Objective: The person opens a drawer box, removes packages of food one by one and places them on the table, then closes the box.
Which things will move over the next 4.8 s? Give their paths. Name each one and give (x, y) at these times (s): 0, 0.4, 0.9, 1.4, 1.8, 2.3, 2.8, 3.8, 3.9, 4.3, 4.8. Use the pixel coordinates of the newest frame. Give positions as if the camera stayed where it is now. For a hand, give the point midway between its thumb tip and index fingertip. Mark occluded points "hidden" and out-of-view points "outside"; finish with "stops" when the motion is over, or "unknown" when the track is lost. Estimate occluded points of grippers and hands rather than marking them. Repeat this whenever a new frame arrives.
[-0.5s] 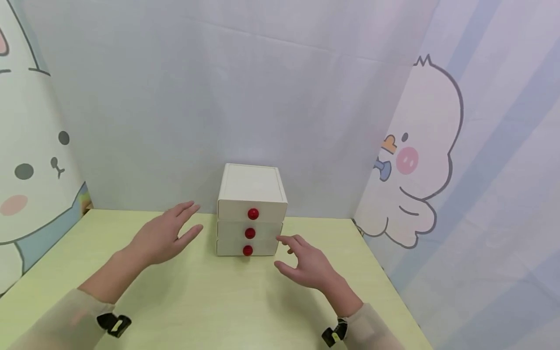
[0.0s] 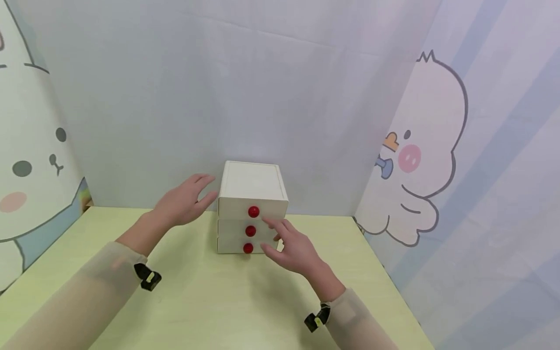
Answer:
left hand: (212, 186) (230, 167) (244, 168) (248, 174) stops
right hand: (263, 235) (256, 227) (254, 224) (246, 219) (246, 214) (246, 214) (245, 215) (246, 219) stops

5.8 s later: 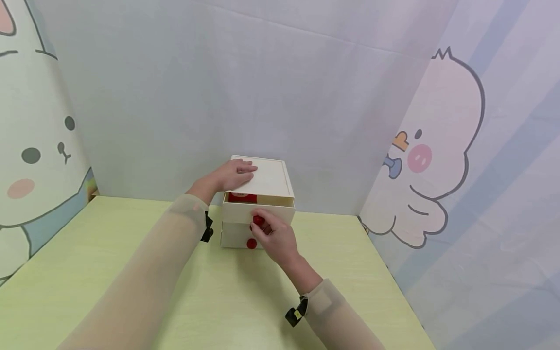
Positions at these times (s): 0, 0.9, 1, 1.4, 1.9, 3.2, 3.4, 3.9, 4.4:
white top drawer with red knob: (258, 215) (259, 217) (259, 217) (258, 219) (259, 220) (259, 223) stops
right hand: (250, 222) (250, 227) (250, 227) (250, 229) (250, 231) (251, 235) (251, 237) (252, 240) (251, 242)

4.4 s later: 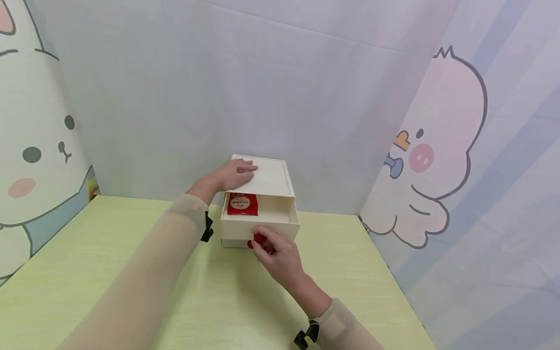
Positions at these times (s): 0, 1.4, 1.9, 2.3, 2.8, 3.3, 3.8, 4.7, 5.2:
right hand: (251, 242) (252, 251) (253, 255) (253, 257) (253, 260) (252, 262) (252, 264) (251, 267) (251, 281)

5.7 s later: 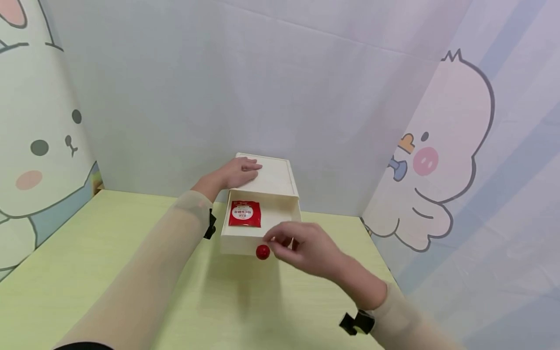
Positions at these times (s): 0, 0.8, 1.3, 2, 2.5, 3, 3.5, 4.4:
red food packet: (245, 214) (245, 214) (245, 214) (245, 215) (259, 222) (262, 222) (261, 216) (290, 193)
right hand: (267, 247) (256, 189) (246, 207) (247, 226) (258, 231) (262, 229) (263, 222) (293, 193)

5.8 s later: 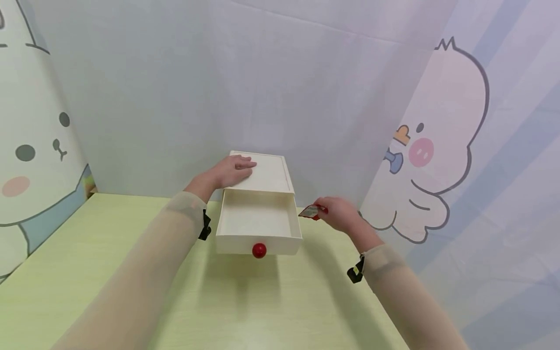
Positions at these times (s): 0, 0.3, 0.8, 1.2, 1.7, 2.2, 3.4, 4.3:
red food packet: (311, 212) (308, 223) (307, 232) (305, 229) (304, 219) stops
right hand: (317, 212) (312, 226) (306, 238) (303, 240) (298, 233) (296, 233) (308, 218) (315, 198)

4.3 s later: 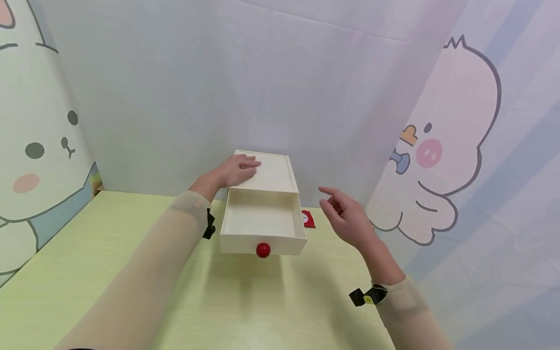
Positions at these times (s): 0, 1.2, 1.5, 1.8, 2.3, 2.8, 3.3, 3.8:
right hand: (320, 198) (263, 256) (259, 260) (257, 259) (257, 258) (255, 253) (253, 247) (253, 243)

